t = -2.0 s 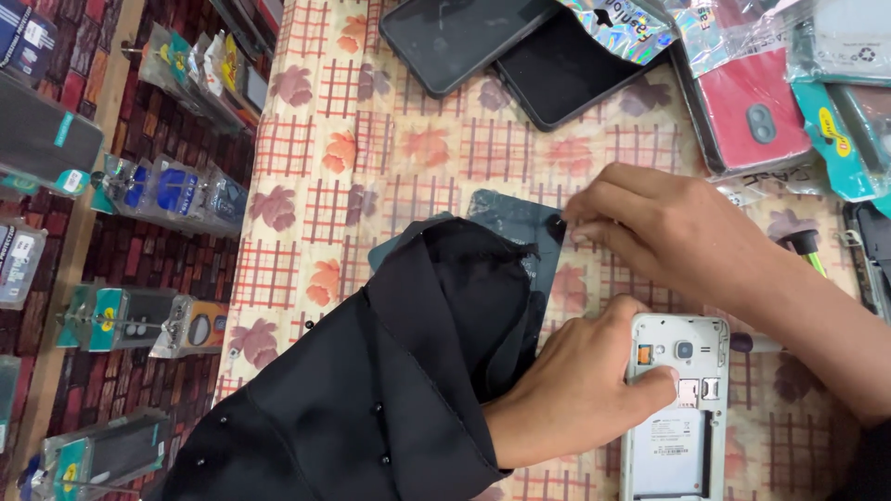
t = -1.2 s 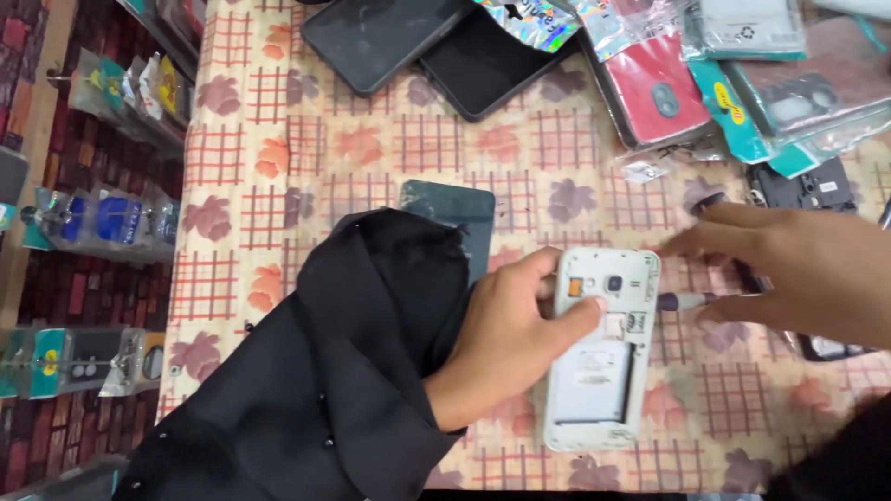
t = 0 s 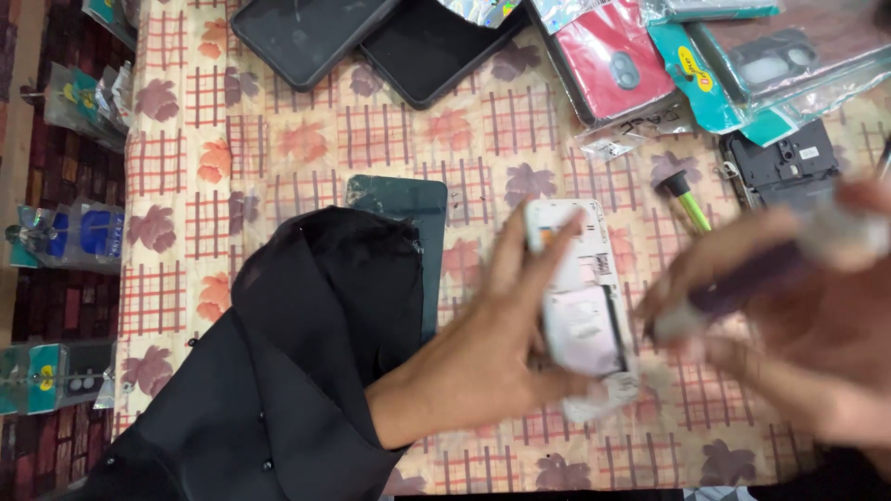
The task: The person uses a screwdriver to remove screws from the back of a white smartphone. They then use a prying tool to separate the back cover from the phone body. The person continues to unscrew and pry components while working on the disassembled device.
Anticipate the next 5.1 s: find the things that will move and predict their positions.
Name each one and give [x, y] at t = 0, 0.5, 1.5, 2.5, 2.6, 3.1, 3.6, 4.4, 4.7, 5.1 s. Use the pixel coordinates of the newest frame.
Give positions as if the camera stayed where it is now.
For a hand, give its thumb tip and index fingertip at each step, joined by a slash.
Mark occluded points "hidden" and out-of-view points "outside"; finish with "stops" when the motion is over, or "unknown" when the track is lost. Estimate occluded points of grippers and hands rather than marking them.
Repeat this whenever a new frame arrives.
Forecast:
white smartphone: [582, 309] [595, 317] [601, 277] stops
purple and white screwdriver: [745, 283] [747, 257] [697, 270] stops
green and black screwdriver: [700, 223] [700, 223] [700, 223] [735, 416] [734, 420] [705, 404] [715, 410] [743, 407] [731, 419] [708, 415]
left hand: [596, 385]/[573, 210] [581, 453]/[605, 292] [594, 394]/[629, 352] [593, 383]/[614, 354] [593, 383]/[614, 354] [587, 381]/[608, 356] [586, 383]/[610, 357] [583, 379]/[607, 357] stops
right hand: [686, 332]/[786, 162] [685, 292]/[728, 186] [720, 251]/[706, 173] [709, 424]/[734, 386] [711, 420]/[726, 381] [764, 454]/[741, 434] [764, 447]/[722, 392] [763, 431]/[765, 412] [789, 438]/[723, 418] [788, 441]/[729, 424]

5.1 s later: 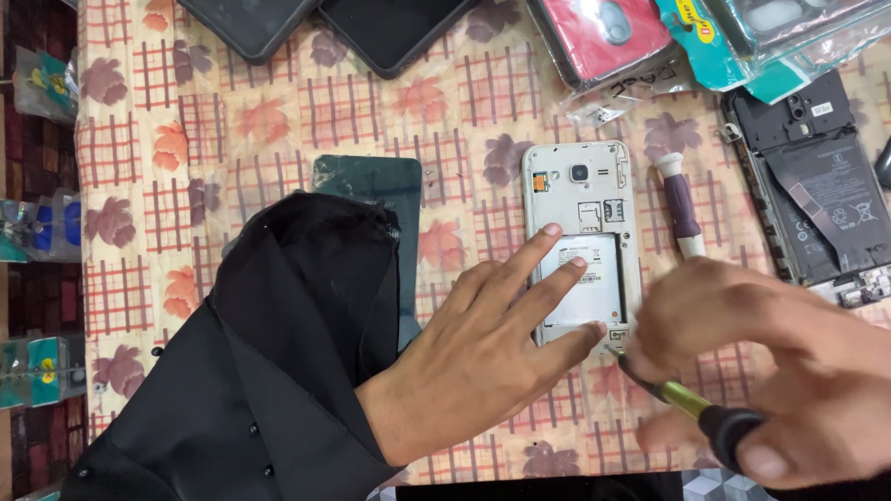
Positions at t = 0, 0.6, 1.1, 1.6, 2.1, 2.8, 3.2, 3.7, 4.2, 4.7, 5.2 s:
green and black screwdriver: [682, 398] [686, 417] [715, 410] [706, 421] [818, 266] [874, 154] [888, 137] [873, 126] [851, 158] [805, 245] [845, 248]
left hand: [563, 356]/[589, 335] [562, 361]/[590, 333] [560, 359]/[594, 332] [562, 360]/[591, 333] [588, 373]/[584, 360] [575, 364]/[565, 364] [565, 368]/[561, 372] [571, 396]/[587, 382] [560, 358]/[559, 353] [458, 208]/[453, 201] [452, 172]/[445, 169]
right hand: [769, 422]/[709, 405] [696, 491]/[686, 416] [782, 461]/[741, 429] [740, 441]/[689, 393] [784, 324]/[876, 259] [793, 182]/outside [788, 173]/outside [783, 155]/outside [780, 175]/outside [779, 213]/[829, 255] [784, 216]/outside

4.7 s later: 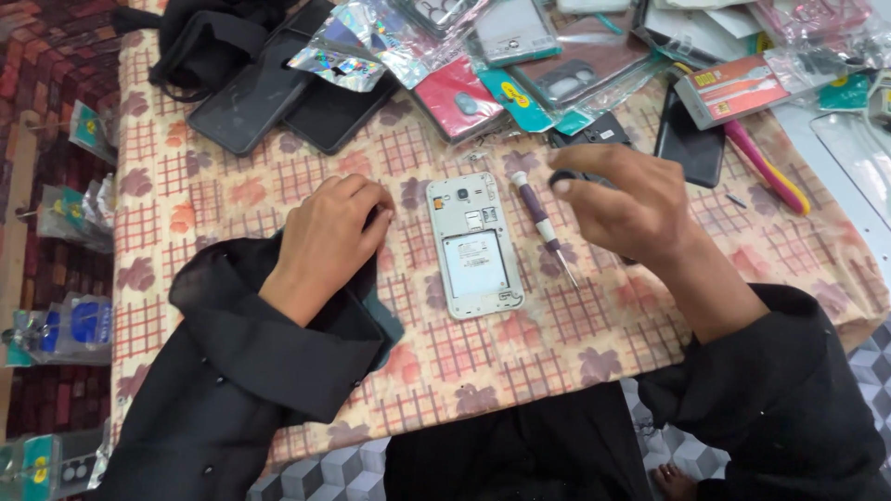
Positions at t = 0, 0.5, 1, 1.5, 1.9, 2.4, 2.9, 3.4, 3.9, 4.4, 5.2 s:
green and black screwdriver: [565, 181] [590, 182] [631, 203] [548, 278] [534, 301] [530, 314] stops
left hand: [388, 214]/[384, 211] [382, 192]/[378, 192] [353, 215]/[355, 194] [473, 326]/[474, 294] stops
right hand: [563, 175]/[569, 179] [573, 181]/[613, 184] [599, 224]/[699, 179] [532, 306]/[591, 256] [521, 320]/[568, 284] [514, 332]/[556, 304] [511, 335]/[548, 303] [513, 335]/[549, 306] [515, 336]/[547, 307] [511, 342]/[540, 314] [521, 338]/[550, 317]

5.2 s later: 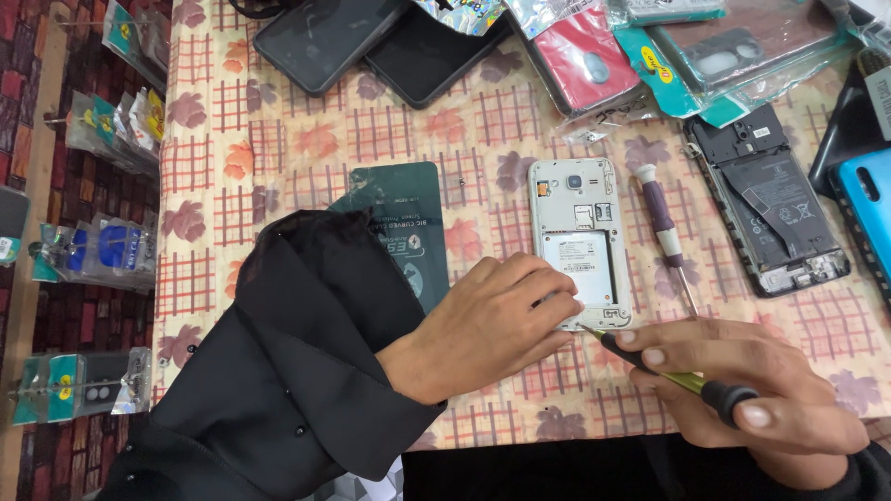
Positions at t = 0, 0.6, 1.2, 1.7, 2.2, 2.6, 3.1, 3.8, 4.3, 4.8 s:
green and black screwdriver: [674, 374] [642, 347] [657, 328] [666, 329] [666, 316] [666, 326] [667, 327] [672, 324] [663, 346] [672, 369]
right hand: [640, 381]/[726, 389] [628, 382]/[664, 365] [644, 346]/[683, 305] [639, 351]/[721, 319] [635, 351]/[729, 298] [628, 345]/[701, 307] [636, 348]/[732, 320] [671, 346]/[720, 317] [637, 370]/[657, 340] [627, 365]/[707, 349]

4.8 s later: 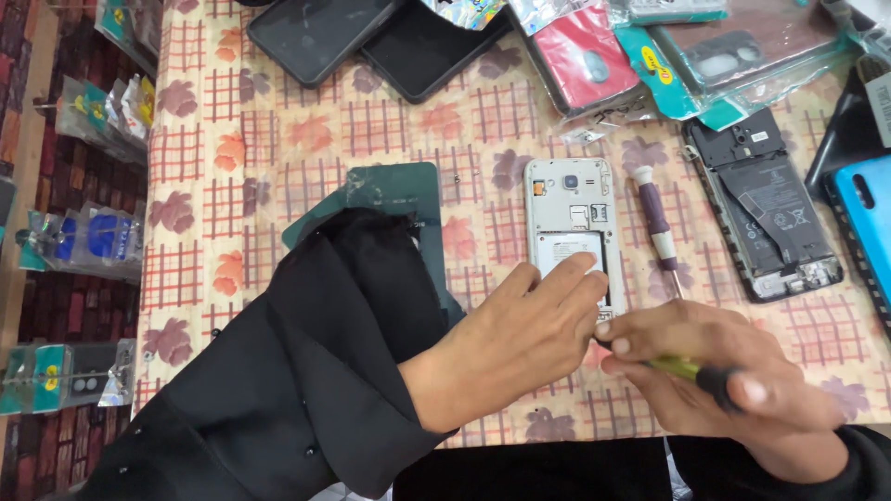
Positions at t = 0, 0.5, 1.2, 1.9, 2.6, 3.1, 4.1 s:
green and black screwdriver: [671, 365] [801, 363] [695, 344] [679, 354] [685, 331] [692, 335] [765, 367]
left hand: [561, 325]/[555, 308] [563, 313]/[574, 282] [552, 311]/[559, 304] [548, 309]/[556, 302] [558, 307]/[561, 302] [568, 321]/[566, 303] [582, 321]/[580, 300]
right hand: [625, 360]/[707, 346] [724, 337]/[771, 320] [761, 349]/[661, 343] [739, 358]/[647, 343] [650, 348]/[739, 322] [675, 343]/[759, 319] [715, 368]/[730, 358]

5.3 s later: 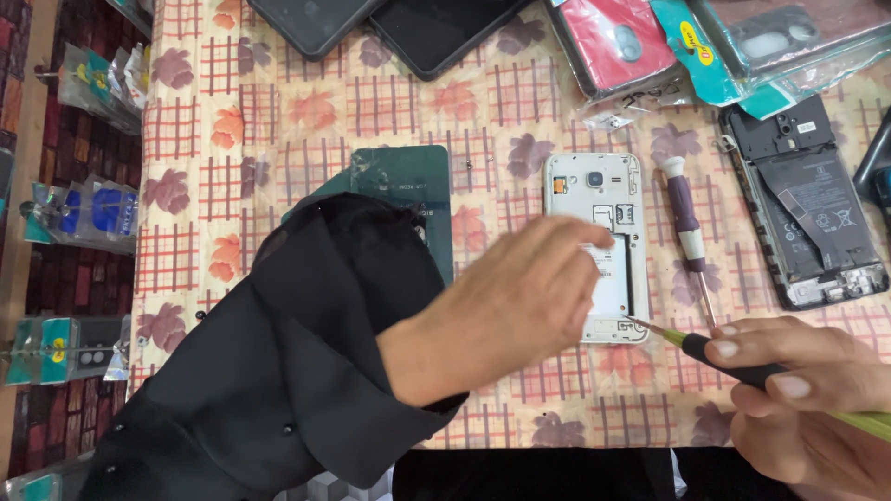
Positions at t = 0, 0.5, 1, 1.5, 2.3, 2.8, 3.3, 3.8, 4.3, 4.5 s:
green and black screwdriver: [800, 394] [789, 388] [708, 382] [709, 368] [699, 388] [696, 389] [646, 340] [660, 332] [646, 328] [654, 324]
left hand: [580, 290]/[570, 276] [478, 158]/[472, 144] [568, 328]/[579, 313] [570, 324]/[572, 314] [573, 330]/[573, 317] [574, 330]/[571, 317] [570, 328]/[570, 318] [568, 327]/[577, 312] stops
right hand: [739, 383]/[766, 369] [729, 370]/[751, 351] [778, 378]/[658, 355] [796, 360]/[674, 341] [772, 401]/[662, 374] [771, 398]/[675, 369] [641, 373]/[649, 343] [637, 359]/[712, 329] [631, 383]/[712, 315] [658, 348]/[707, 303]

